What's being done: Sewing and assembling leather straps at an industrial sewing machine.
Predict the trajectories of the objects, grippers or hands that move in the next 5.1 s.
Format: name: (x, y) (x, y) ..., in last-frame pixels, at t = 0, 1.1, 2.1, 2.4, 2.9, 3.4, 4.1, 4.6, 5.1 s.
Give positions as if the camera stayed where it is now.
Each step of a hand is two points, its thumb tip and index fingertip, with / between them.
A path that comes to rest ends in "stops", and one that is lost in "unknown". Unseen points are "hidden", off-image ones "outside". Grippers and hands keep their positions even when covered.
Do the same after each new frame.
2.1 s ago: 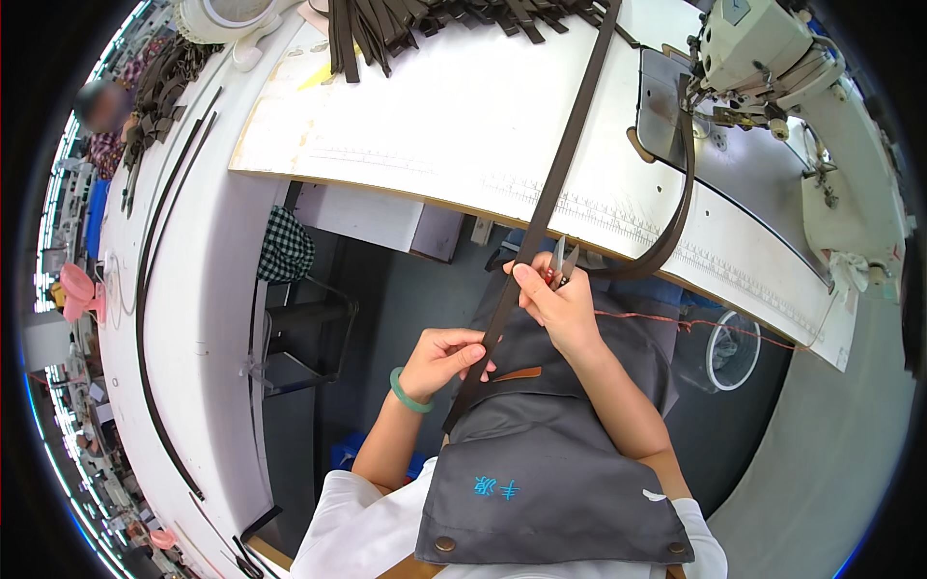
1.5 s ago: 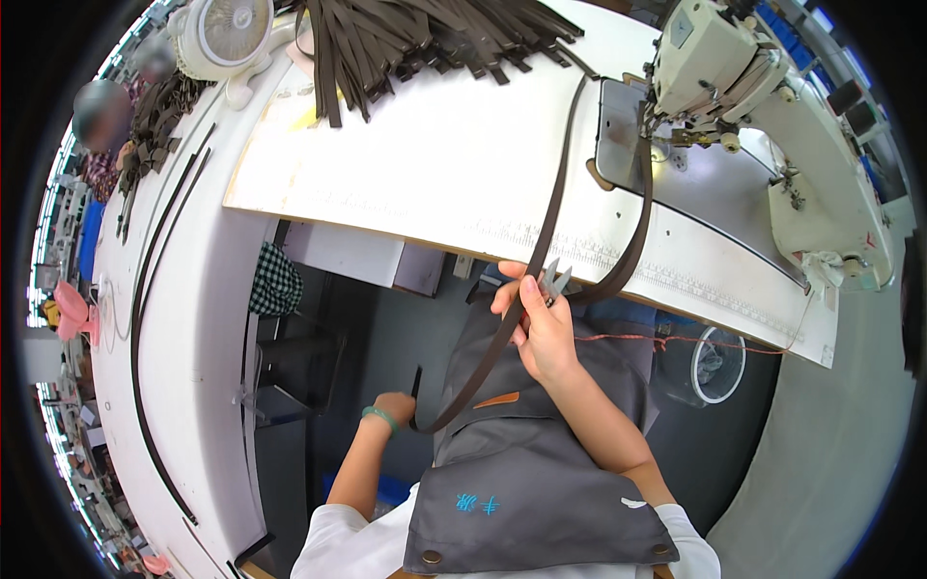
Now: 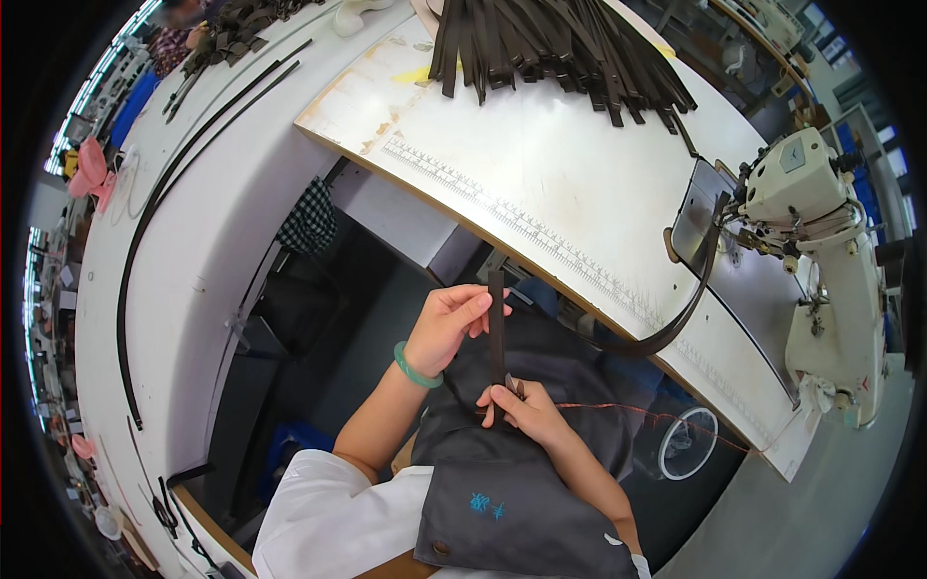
dark brown leather strap: (497, 340) (502, 340) (409, 316) (410, 316) (513, 412) (418, 388) (122, 252) hidden hidden
dark brown leather strap: (678, 324) (678, 324) (678, 324) (678, 324) (678, 324) (678, 324) (678, 324) (634, 340) (605, 337)
thread snips on red cord: (519, 391) (527, 379) (482, 383) (484, 384) (617, 422) (673, 432) (740, 441) (617, 374) (608, 370)
left hand: (486, 296)/(501, 291) (506, 325)/(513, 296) (356, 253)/(367, 228) (354, 255)/(368, 228) (482, 433)/(509, 373) (223, 348)/(202, 315) (422, 312)/(426, 281) (557, 391)/(554, 374) (397, 408)/(409, 397)
right hand: (493, 387)/(482, 404) (500, 376)/(488, 375) (457, 389)/(454, 390) (458, 389)/(455, 390) (582, 407)/(583, 400) unknown

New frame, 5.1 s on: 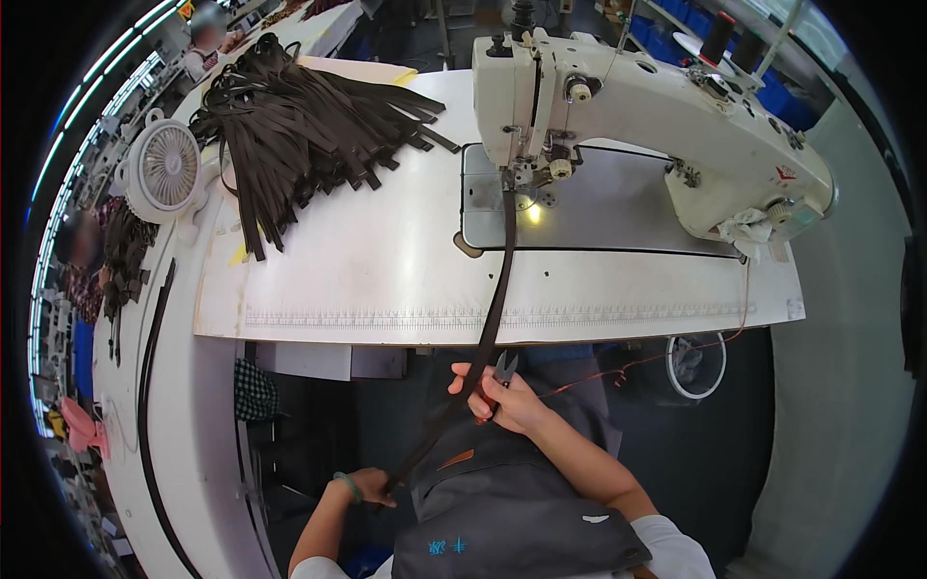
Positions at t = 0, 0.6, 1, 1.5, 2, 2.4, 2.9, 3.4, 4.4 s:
dark brown leather strap: (484, 352) (525, 337) (533, 325) (531, 326) (530, 324) (528, 316) (530, 318) (529, 323) (545, 354)
thread snips on red cord: (503, 376) (547, 432) (554, 410) (549, 419) (539, 434) (547, 387) (549, 406) (549, 421) (572, 410)
left hand: (395, 497)/(401, 483) (493, 225)/(506, 220) (495, 230)/(510, 221) (498, 234)/(511, 225) (500, 236)/(511, 226) (501, 239)/(511, 228) (501, 238)/(511, 228) (500, 238)/(511, 230) (537, 322)/(544, 313)
right hand: (490, 374)/(456, 368) (521, 442)/(516, 451) (527, 428)/(517, 433) (521, 436)/(515, 440) (518, 456)/(511, 456) (519, 400)/(514, 405) (519, 421)/(513, 425) (521, 439)/(513, 443) (555, 421)/(530, 430)

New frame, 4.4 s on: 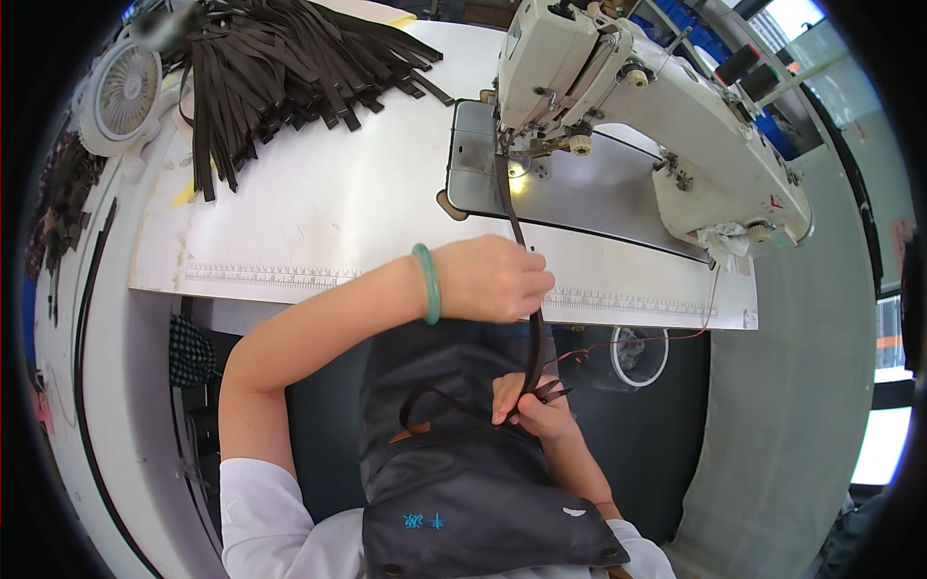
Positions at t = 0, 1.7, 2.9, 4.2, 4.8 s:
dark brown leather strap: (535, 333) (509, 296) (507, 287) (511, 256) (504, 215)
thread snips on red cord: (549, 392) (521, 380) (521, 378) (581, 344) (536, 240)
left hand: (518, 296)/(527, 288) (480, 203)/(493, 196) (485, 204)/(496, 198) (478, 204)/(495, 197) (480, 212)/(493, 206)
right hand: (533, 403)/(503, 410) (499, 386)/(483, 396) (502, 383)/(479, 392) (548, 318)/(547, 311) (533, 233)/(514, 215)

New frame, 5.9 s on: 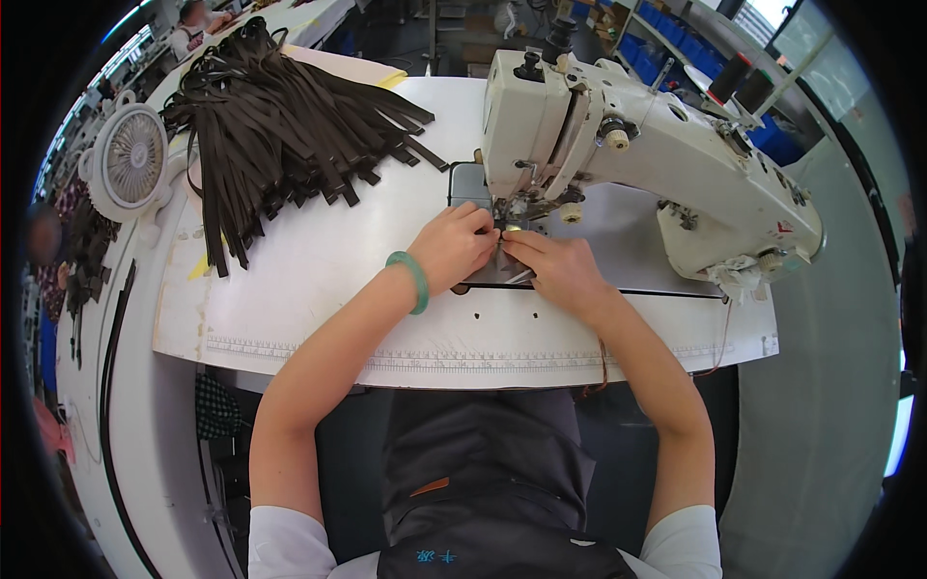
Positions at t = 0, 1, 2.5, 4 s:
dark brown leather strap: (498, 240) (504, 209) (418, 191) (422, 183)
thread snips on red cord: (521, 276) (841, 235) (799, 279) (789, 277)
left hand: (486, 250)/(491, 240) (494, 207)/(503, 203) (471, 235)/(488, 228) (473, 228)/(484, 223)
right hand: (538, 268)/(512, 250) (837, 225)/(841, 228) (817, 237)/(811, 243) (815, 250)/(809, 249)

